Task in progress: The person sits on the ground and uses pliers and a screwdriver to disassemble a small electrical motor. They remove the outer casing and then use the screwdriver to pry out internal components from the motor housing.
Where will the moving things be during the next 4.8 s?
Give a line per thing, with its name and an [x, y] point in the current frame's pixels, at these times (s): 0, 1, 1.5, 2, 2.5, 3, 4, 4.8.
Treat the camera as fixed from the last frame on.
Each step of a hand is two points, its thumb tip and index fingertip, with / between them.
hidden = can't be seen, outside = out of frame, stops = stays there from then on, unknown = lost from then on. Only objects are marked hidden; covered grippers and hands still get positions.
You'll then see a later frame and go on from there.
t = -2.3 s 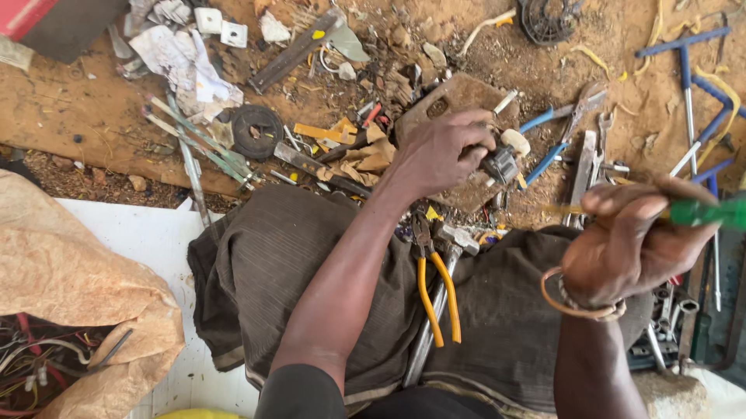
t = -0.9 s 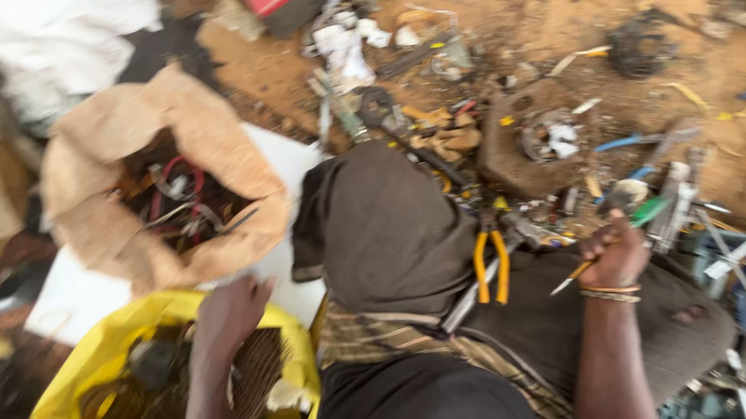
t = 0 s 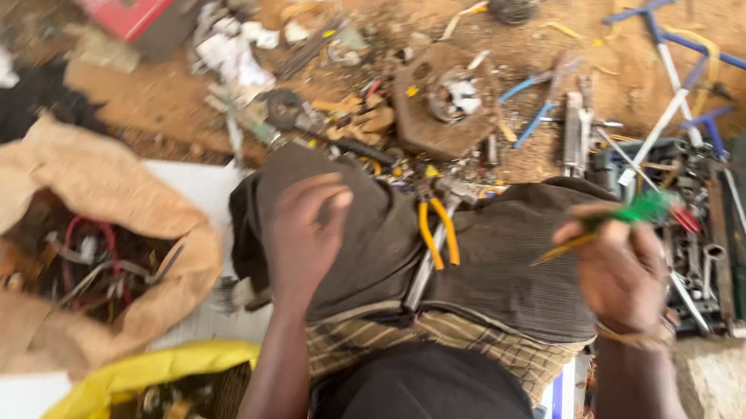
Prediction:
green-handled screwdriver with yellow shaft: [604, 226] [521, 231] [520, 226] [555, 207] [486, 119] [481, 112] [486, 105] [489, 115]
left hand: [345, 196]/[338, 187] [251, 294]/[220, 276] [216, 338]/[153, 316] [433, 122]/[423, 72] [447, 116]/[453, 98] [446, 112]/[448, 101] [447, 109]/[448, 98] [447, 111]/[452, 63]
right hand: [625, 227]/[604, 219] [521, 234]/[515, 227] [505, 229]/[506, 222] [575, 216]/[613, 204] [495, 131]/[516, 130] [491, 122]/[508, 119] [497, 110]/[514, 108] [493, 121]/[499, 111]

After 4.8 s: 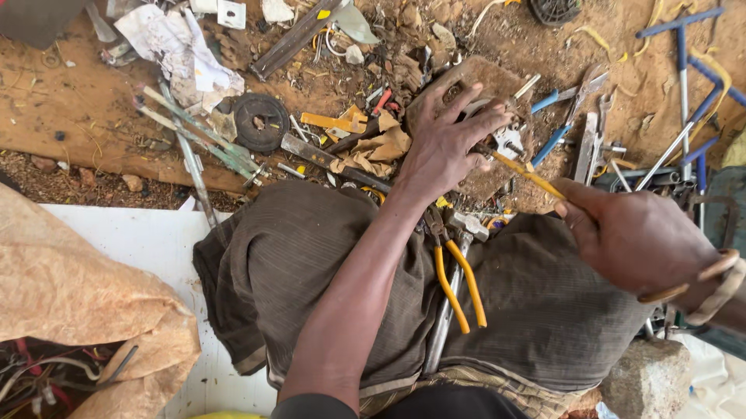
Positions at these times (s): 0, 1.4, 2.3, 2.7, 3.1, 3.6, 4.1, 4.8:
green-handled screwdriver with yellow shaft: [557, 194] [595, 230] [590, 243] [584, 227] [580, 215] [569, 204] [565, 206] [571, 222]
left hand: [489, 160]/[514, 114] [489, 156]/[503, 125] [494, 170]/[513, 133] [489, 186]/[501, 180] [488, 181]/[499, 177] [489, 152]/[510, 130] [481, 150]/[510, 131] [482, 190]/[504, 182]
right hand: [570, 212]/[565, 186] [597, 249]/[612, 229] [594, 264]/[609, 242] [592, 250]/[599, 225] [595, 244]/[594, 225] [586, 218]/[581, 213] [589, 238]/[581, 206] [582, 245]/[578, 221]

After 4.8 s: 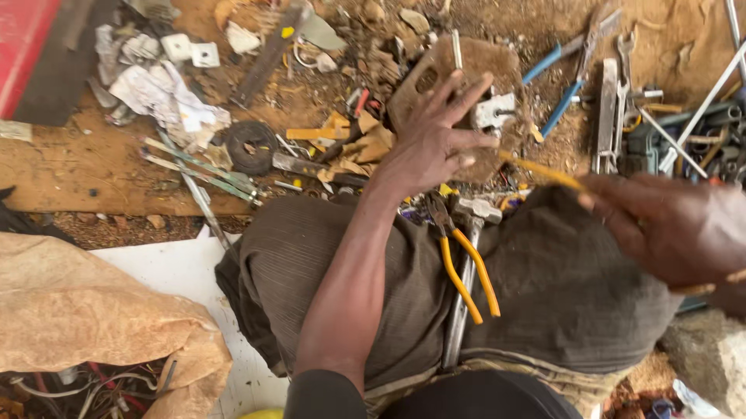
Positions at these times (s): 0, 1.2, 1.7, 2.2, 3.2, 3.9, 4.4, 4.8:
green-handled screwdriver with yellow shaft: [574, 183] [577, 165] [581, 167] [577, 165] [573, 161] [569, 148] [572, 146] [580, 144]
small electric motor with silver bracket: [487, 112] [486, 112] [485, 112] [492, 108] [502, 109] [485, 129] stops
left hand: [474, 164]/[495, 151] [459, 147]/[489, 147] [462, 148]/[489, 148] [523, 104]/[518, 92] [520, 89]/[517, 99] [399, 125]/[398, 117] [392, 104]/[382, 90] [390, 113]/[385, 103]
right hand: [586, 207]/[583, 180] [597, 183]/[590, 163] [602, 184]/[594, 169] [596, 174]/[590, 165] [599, 164]/[599, 157] [621, 169]/[595, 132] [607, 156]/[622, 152] [621, 165]/[647, 146]

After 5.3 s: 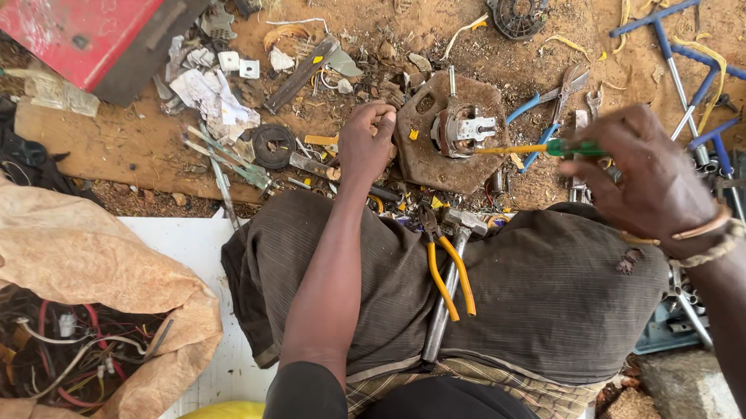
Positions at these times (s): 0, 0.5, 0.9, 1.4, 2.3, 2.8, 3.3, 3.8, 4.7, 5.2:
green-handled screwdriver with yellow shaft: [543, 148] [520, 167] [552, 169] [554, 166] [527, 173] [527, 149] [528, 161] [540, 167] [549, 181] [551, 177]
left hand: [393, 115]/[391, 109] [415, 129]/[418, 119] [461, 168]/[473, 158] [461, 164]/[471, 156] [458, 169]/[469, 158] [458, 172]/[466, 165] [457, 165]/[468, 157] [473, 167]/[479, 157] stops
right hand: [567, 162]/[591, 139] [534, 173]/[549, 161] [575, 178]/[595, 168] [580, 167]/[606, 166] [547, 180]/[562, 179] [553, 196]/[562, 188] [543, 204]/[554, 195] [573, 189]/[586, 178] [583, 193]/[599, 187] [583, 186]/[601, 181]

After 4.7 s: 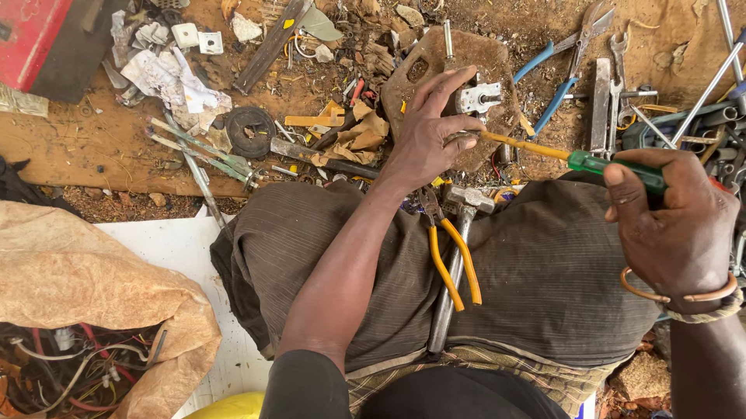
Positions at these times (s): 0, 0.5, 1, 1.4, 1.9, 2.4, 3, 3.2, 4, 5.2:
green-handled screwdriver with yellow shaft: [569, 157] [571, 152] [570, 150] [574, 142] [566, 143] [579, 141] [548, 156] [568, 160] [569, 158] [574, 155]
right hand: [610, 171]/[630, 161] [612, 163]/[633, 155] [614, 164]/[628, 158] [608, 158]/[627, 156] [599, 157]/[630, 147] [617, 152]/[631, 152] [568, 159]/[587, 149] [598, 170]/[621, 166] [597, 177]/[628, 166] [601, 172]/[628, 164]

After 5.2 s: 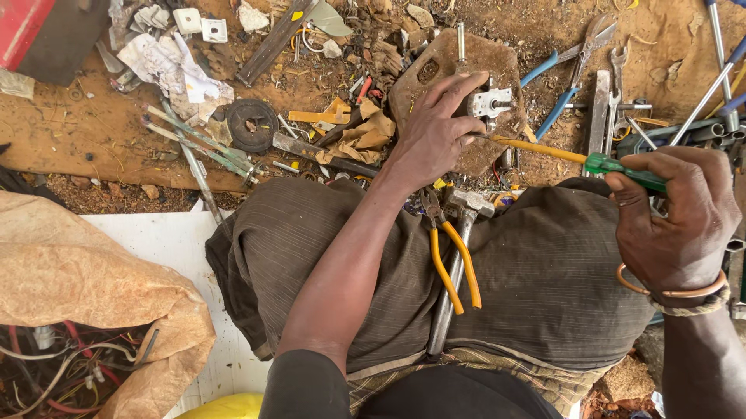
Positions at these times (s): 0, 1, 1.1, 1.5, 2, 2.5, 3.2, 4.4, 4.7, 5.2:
green-handled screwdriver with yellow shaft: [585, 159] [583, 146] [588, 149] [587, 147] [588, 148] [574, 145] [553, 158] [621, 176] [615, 165] [602, 138]
left hand: [471, 144]/[484, 137] [470, 142]/[481, 135] [468, 141]/[479, 136] [467, 135]/[481, 129] [467, 133]/[474, 136] [473, 144]/[478, 137] [451, 126]/[489, 113] [449, 127]/[458, 85] [465, 141]/[490, 117] [447, 146]/[481, 137]
right hand: [611, 177]/[638, 170] [623, 170]/[653, 171] [623, 166]/[654, 172] [621, 158]/[652, 162] [624, 149]/[651, 157] [597, 152]/[636, 151] [578, 178]/[592, 160] [644, 211]/[690, 212] [650, 181]/[691, 175] [640, 143]/[680, 128]

